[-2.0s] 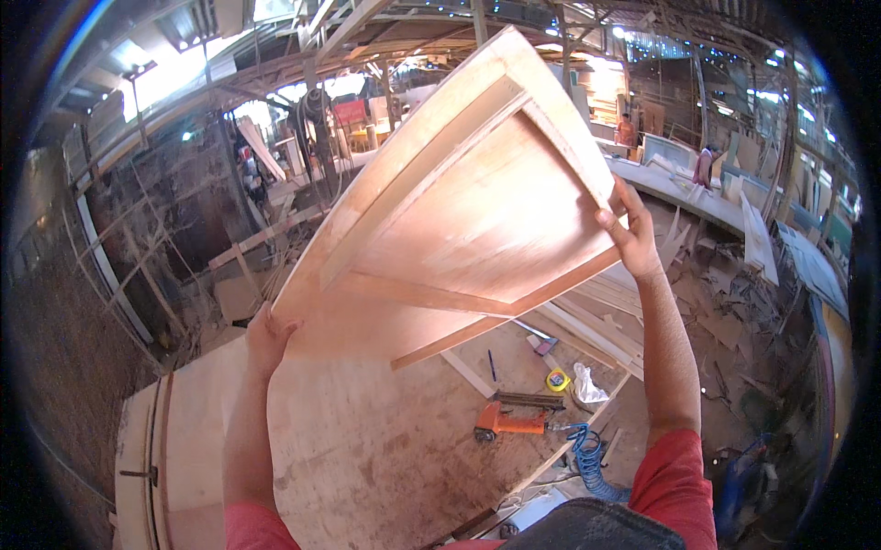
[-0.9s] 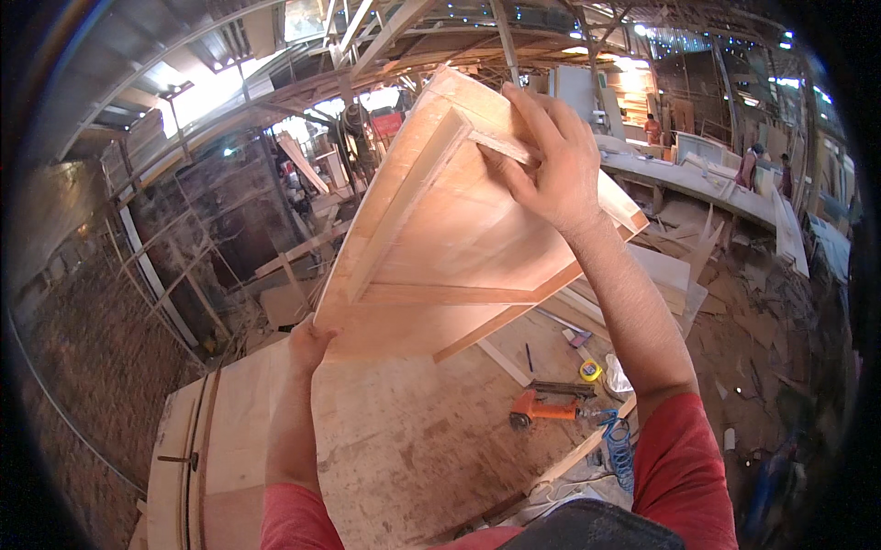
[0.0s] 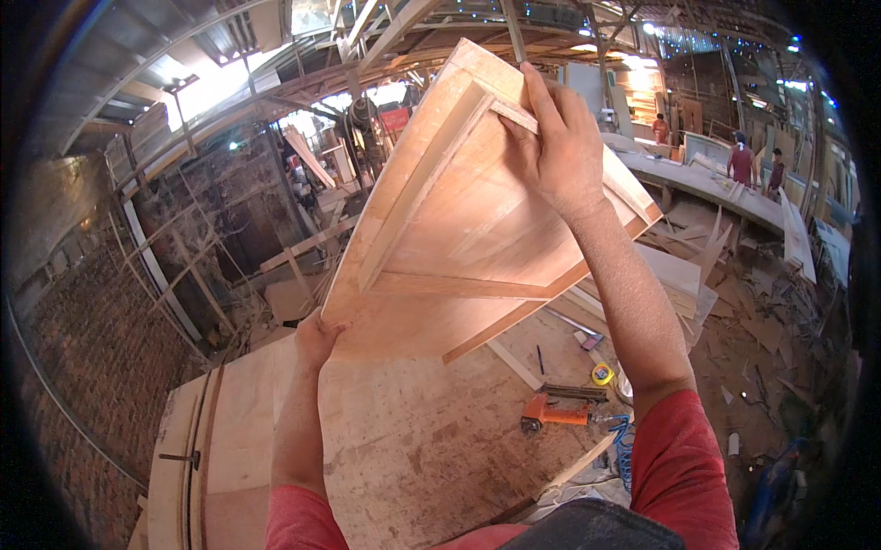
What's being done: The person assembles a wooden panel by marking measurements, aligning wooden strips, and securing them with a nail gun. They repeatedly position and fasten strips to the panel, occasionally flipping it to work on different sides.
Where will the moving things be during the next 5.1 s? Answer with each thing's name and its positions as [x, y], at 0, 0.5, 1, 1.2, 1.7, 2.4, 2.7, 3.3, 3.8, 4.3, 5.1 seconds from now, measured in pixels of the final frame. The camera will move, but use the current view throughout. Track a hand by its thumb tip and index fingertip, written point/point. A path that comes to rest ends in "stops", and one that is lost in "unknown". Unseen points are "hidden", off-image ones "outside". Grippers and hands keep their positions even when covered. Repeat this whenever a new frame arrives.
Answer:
plywood panel with wooden frame strips: [465, 228] [455, 227] [453, 240] [452, 239] [443, 229] [458, 233] [473, 247] [344, 351] [331, 396] [377, 493] [413, 504]
left hand: [348, 327]/[332, 313] [341, 326]/[329, 312] [334, 339]/[327, 322] [337, 340]/[329, 324] [335, 344]/[325, 332] [338, 343]/[325, 329] [341, 311]/[325, 292] [226, 327]/[216, 306] [220, 396]/[206, 373] outside outside
right hand: [512, 123]/[529, 66] [490, 124]/[516, 65] [470, 133]/[494, 73] [473, 132]/[495, 73] [584, 166]/[591, 149] [591, 177]/[594, 159] [621, 186]/[627, 160] [491, 306]/[496, 298] [467, 349]/[472, 340] [582, 410]/[563, 418] [554, 477]/[554, 476]

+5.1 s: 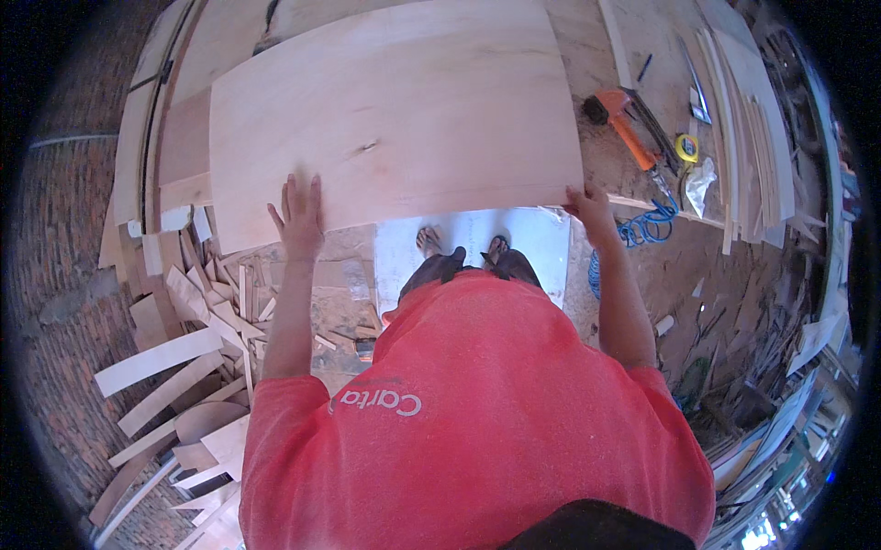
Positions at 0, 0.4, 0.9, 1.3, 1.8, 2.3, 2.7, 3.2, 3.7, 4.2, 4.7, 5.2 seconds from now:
plywood panel with wooden frame strips: [399, 117] [382, 120] [388, 115] [392, 123] [391, 126] [398, 129] [402, 134] [400, 144] stops
orange pneumatic nail gun: [626, 126] [626, 126] [626, 126] [617, 118] [667, 147] [629, 223] [595, 218] [583, 209] [582, 205] [573, 199] [543, 194] [536, 191]
left hand: [312, 210]/[314, 178] [331, 243]/[313, 205] [442, 218]/[433, 213] [473, 222]/[476, 228] [485, 205]/[490, 207] [494, 202]/[495, 199] [496, 200]/[489, 190] [500, 204]/[489, 191] [504, 202]/[492, 193] [502, 199]/[491, 192] [446, 204]/[446, 202] [432, 204]/[434, 203]
right hand: [568, 188]/[566, 185] [578, 230]/[580, 231] [630, 179]/[636, 178] [618, 143]/[626, 121] [657, 154]/[660, 150] [615, 229]/[623, 212] [582, 224]/[594, 205] [566, 216]/[576, 191] [569, 218]/[578, 197] [558, 211]/[563, 186] [529, 208]/[533, 184] [525, 205]/[527, 187]

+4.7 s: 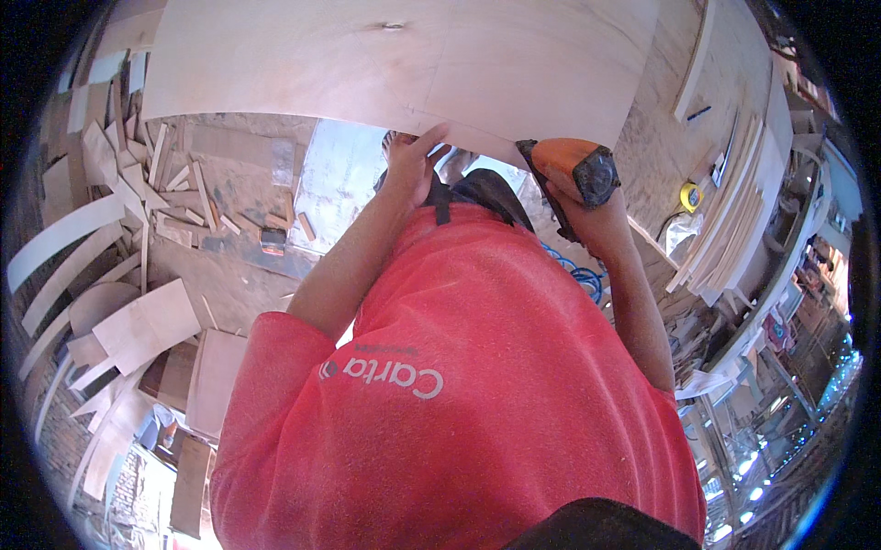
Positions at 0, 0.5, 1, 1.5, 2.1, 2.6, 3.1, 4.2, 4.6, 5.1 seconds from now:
plywood panel with wooden frame strips: [413, 41] [413, 42] [412, 35] [422, 28] [416, 28] [420, 25] [416, 21] [417, 19] [408, 16] [402, 14]
orange pneumatic nail gun: [567, 176] [561, 169] [553, 158] [534, 145] [531, 145] [518, 136] [515, 131] [496, 127] [505, 116] [521, 76]
left hand: [440, 127]/[437, 122] [425, 122]/[424, 120] [421, 117]/[420, 113] [424, 118]/[425, 111] [428, 119]/[424, 109] [430, 119]/[426, 110] [422, 115]/[427, 110] [422, 114]/[425, 108] [424, 115]/[418, 109] [432, 110]/[422, 96]
right hand: [545, 182]/[558, 158] [542, 177]/[549, 157] [533, 173]/[543, 149] [514, 158]/[522, 137] [511, 159]/[519, 133] [500, 153]/[508, 132] [493, 146]/[502, 125] [476, 144]/[479, 118] [481, 128]/[496, 109] [492, 82]/[515, 80]

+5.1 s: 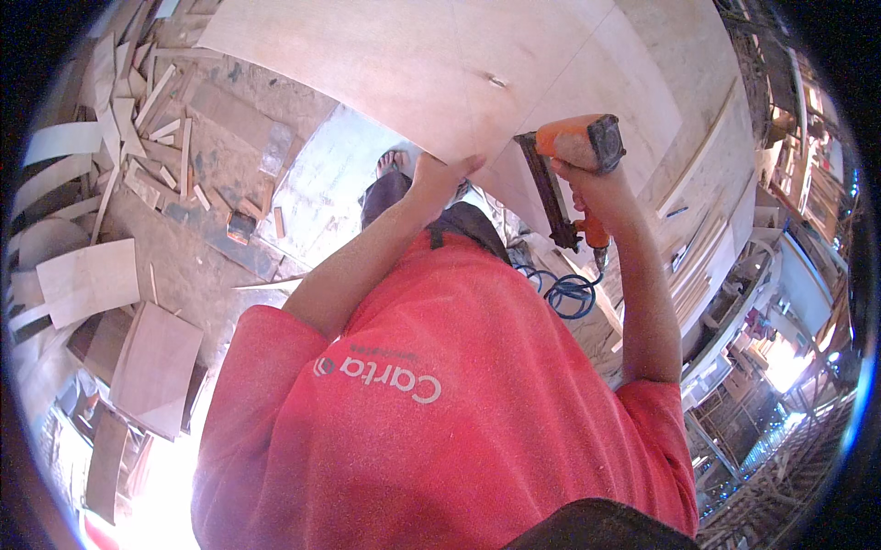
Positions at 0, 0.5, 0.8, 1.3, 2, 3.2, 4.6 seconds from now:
plywood panel with wooden frame strips: [489, 66] [490, 68] [489, 67] [486, 67] [489, 64] [710, 60] [729, 92]
orange pneumatic nail gun: [573, 162] [579, 155] [584, 146] [583, 145] [646, 257] [640, 272] [619, 258]
left hand: [483, 159]/[473, 142] [485, 160]/[475, 138] [484, 158]/[481, 139] [481, 164]/[482, 145] [462, 158]/[469, 148] [659, 38]/[691, 48] [703, 53]/[713, 52]
right hand: [551, 160]/[565, 163] [556, 153]/[569, 152] [564, 142]/[576, 144] [564, 141]/[575, 142] [645, 246]/[646, 255] [653, 268]/[648, 278] [629, 255]/[628, 264]

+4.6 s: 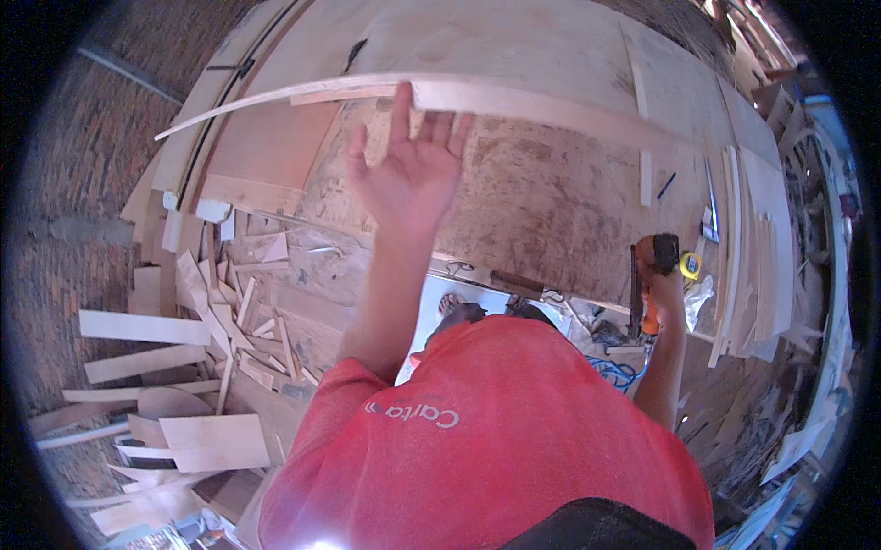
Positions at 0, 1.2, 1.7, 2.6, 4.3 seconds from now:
plywood panel with wooden frame strips: [434, 94] [491, 42] [489, 101] [456, 183] [426, 120]
orange pneumatic nail gun: [651, 272] [603, 235] [590, 241] [637, 254] [637, 254]
yellow tape measure: [690, 265] [690, 265] [690, 265] [680, 259] [665, 255]
blue pen: [666, 184] [666, 184] [666, 184] [666, 184] [677, 212]
left hand: [359, 125]/[409, 87] [408, 1]/[387, 8] [373, 103]/[369, 105] [397, 259]/[401, 255] [386, 141]/[423, 138]
right hand: [641, 263]/[647, 271] [589, 244]/[605, 218] [580, 261]/[589, 236] [672, 267]/[689, 251] [673, 219]/[673, 215]

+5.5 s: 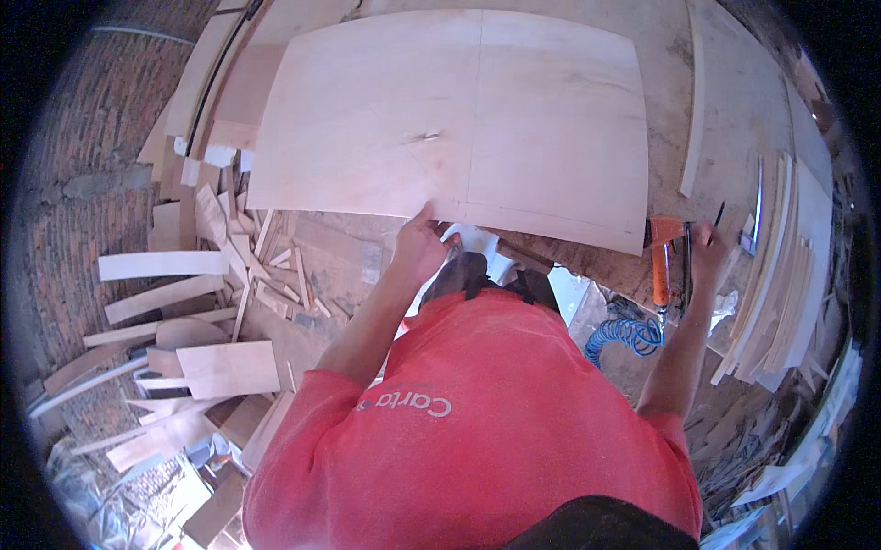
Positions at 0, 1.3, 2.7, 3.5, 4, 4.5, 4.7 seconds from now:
blue pen: [717, 220] [481, 239] [485, 236] [486, 239] [507, 68] [494, 41] [478, 158]
long flat plywood strip: [697, 96] [407, 103] [440, 71] [445, 58] [457, 85] [453, 92] [455, 107]
left hand: [426, 204]/[442, 205] [484, 53]/[459, 21] [492, 65]/[476, 25] [499, 66]/[484, 30] [487, 57]/[482, 32] stops
right hand: [692, 222]/[702, 222] [443, 258]/[467, 256] [460, 243]/[469, 244] [465, 249]/[477, 247] [516, 92]/[523, 86] [512, 60]/[512, 59] [493, 183]/[493, 184]

